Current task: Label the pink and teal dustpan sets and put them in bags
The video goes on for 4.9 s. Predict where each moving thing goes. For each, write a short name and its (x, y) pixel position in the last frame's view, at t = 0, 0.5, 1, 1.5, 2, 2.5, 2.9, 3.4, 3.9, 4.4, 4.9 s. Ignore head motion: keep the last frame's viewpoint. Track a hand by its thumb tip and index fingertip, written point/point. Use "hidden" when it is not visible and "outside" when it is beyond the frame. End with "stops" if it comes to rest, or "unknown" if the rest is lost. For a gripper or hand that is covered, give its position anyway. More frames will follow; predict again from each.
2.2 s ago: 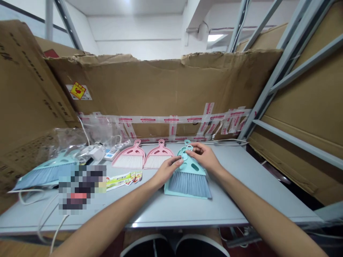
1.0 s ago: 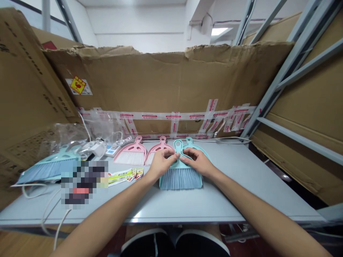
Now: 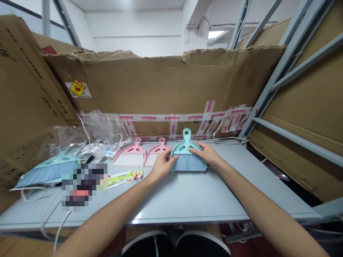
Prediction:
teal dustpan and brush set: (188, 155) (182, 150) stops
left hand: (181, 157)/(178, 151) (176, 151)/(174, 143) (180, 155)/(173, 143) (180, 155)/(172, 144) (178, 155)/(172, 142) (176, 152)/(171, 143) (180, 157)/(171, 142) (170, 148)/(171, 141) (180, 156)/(171, 142) (170, 147)/(172, 142) (176, 151)/(173, 141)
right hand: (188, 149)/(188, 146) (184, 150)/(183, 145) (182, 156)/(182, 145) (183, 152)/(182, 146) (183, 152)/(183, 145) (184, 151)/(182, 145) (181, 154)/(184, 146) (187, 149)/(184, 144) (182, 154)/(184, 145) (187, 148)/(183, 145) (184, 153)/(183, 144)

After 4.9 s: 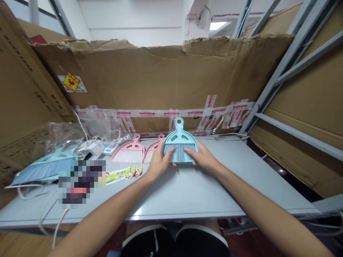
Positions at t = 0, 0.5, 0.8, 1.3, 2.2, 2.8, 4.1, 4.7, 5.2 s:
teal dustpan and brush set: (180, 144) (180, 144) (180, 144) (180, 145) (180, 145) (190, 149) (224, 152) (225, 152) (226, 149)
left hand: (175, 147)/(172, 137) (167, 142)/(171, 139) (184, 158)/(171, 138) (172, 145)/(172, 139) (172, 145)/(172, 139) (180, 150)/(180, 143) (177, 161)/(180, 162) (181, 164)/(182, 165) (153, 139)/(149, 146)
right hand: (183, 149)/(183, 141) (187, 143)/(183, 141) (181, 154)/(183, 141) (185, 145)/(183, 143) (184, 146)/(184, 144) (195, 139)/(192, 140) (230, 146)/(231, 148) (230, 140)/(232, 143) (176, 165)/(171, 164)

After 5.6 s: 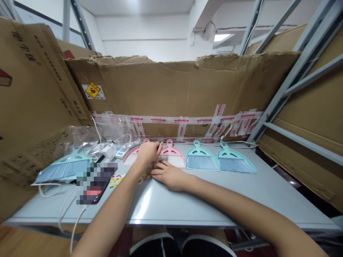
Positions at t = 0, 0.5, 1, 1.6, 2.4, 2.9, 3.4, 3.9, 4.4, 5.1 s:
yellow-green paper label: (145, 176) (192, 146) (180, 155) (193, 163) (204, 173) (203, 171) (202, 166) (202, 162) stops
left hand: (162, 143)/(158, 150) (171, 146)/(173, 145) (180, 153)/(180, 148) (188, 160)/(182, 152) (197, 172)/(198, 163) (196, 169)/(195, 162) (193, 167)/(195, 162) (193, 172)/(200, 166) (196, 176)/(197, 168) (196, 176)/(198, 168)
right hand: (158, 180)/(149, 181) (198, 143)/(201, 139) (185, 168)/(180, 149) (207, 161)/(204, 163) (216, 168)/(211, 171) (216, 166)/(209, 169) (216, 162)/(209, 165) (214, 158)/(208, 160) (218, 161)/(211, 163) (210, 161)/(204, 151)

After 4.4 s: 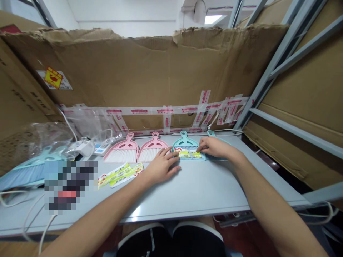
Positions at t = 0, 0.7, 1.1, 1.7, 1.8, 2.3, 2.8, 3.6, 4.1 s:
right hand: (203, 151)/(197, 153) (195, 152)/(190, 142) (195, 149)/(191, 140) (193, 147)/(190, 139) (193, 149)/(190, 140) (193, 148)/(190, 140) (193, 145)/(190, 142) (194, 155)/(192, 143) (193, 154)/(191, 143)

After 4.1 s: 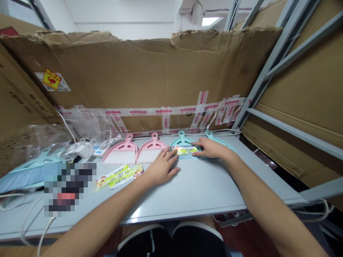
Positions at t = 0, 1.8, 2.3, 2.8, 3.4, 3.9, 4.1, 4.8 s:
yellow-green paper label: hidden (133, 178) (129, 183) (156, 158) (173, 139) (164, 147) (160, 148) (158, 158)
left hand: (179, 170)/(180, 157) (178, 175)/(183, 173) (174, 166)/(179, 166) (163, 150)/(166, 152) (170, 155)/(175, 149) (161, 146)/(157, 153) (158, 145)/(149, 155) (153, 154)/(143, 157)
right hand: (192, 154)/(190, 143) (166, 180)/(159, 179) (163, 185)/(158, 181) (162, 173)/(159, 175) (171, 151)/(171, 149) (176, 149)/(169, 145) (174, 151)/(169, 151) (172, 159)/(167, 161)

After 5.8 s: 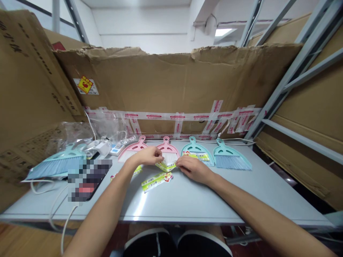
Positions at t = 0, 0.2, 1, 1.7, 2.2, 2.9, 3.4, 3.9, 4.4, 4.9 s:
yellow-green paper label: (167, 167) (167, 166) (167, 160) (167, 158) (166, 158) (166, 158) (167, 158) (167, 158) (168, 158) hidden
yellow-green paper label: (157, 181) (157, 181) (157, 181) (157, 181) (157, 181) (156, 182) (158, 184) (158, 184) (159, 188) (172, 181)
left hand: (162, 161)/(156, 162) (160, 161)/(154, 161) (158, 155)/(155, 159) (159, 153)/(154, 158) (158, 151)/(154, 152) (158, 148)/(155, 152) (161, 148)/(157, 153) (161, 148)/(157, 153) (162, 149)/(158, 154) (178, 159)/(178, 161)
right hand: (181, 167)/(174, 170) (181, 166)/(174, 169) (179, 160)/(175, 162) (179, 158)/(176, 161) (180, 161)/(173, 158) (170, 183)/(165, 176) (172, 183)/(166, 181) (171, 184)/(166, 182) (171, 184)/(167, 188) (178, 171)/(172, 172)

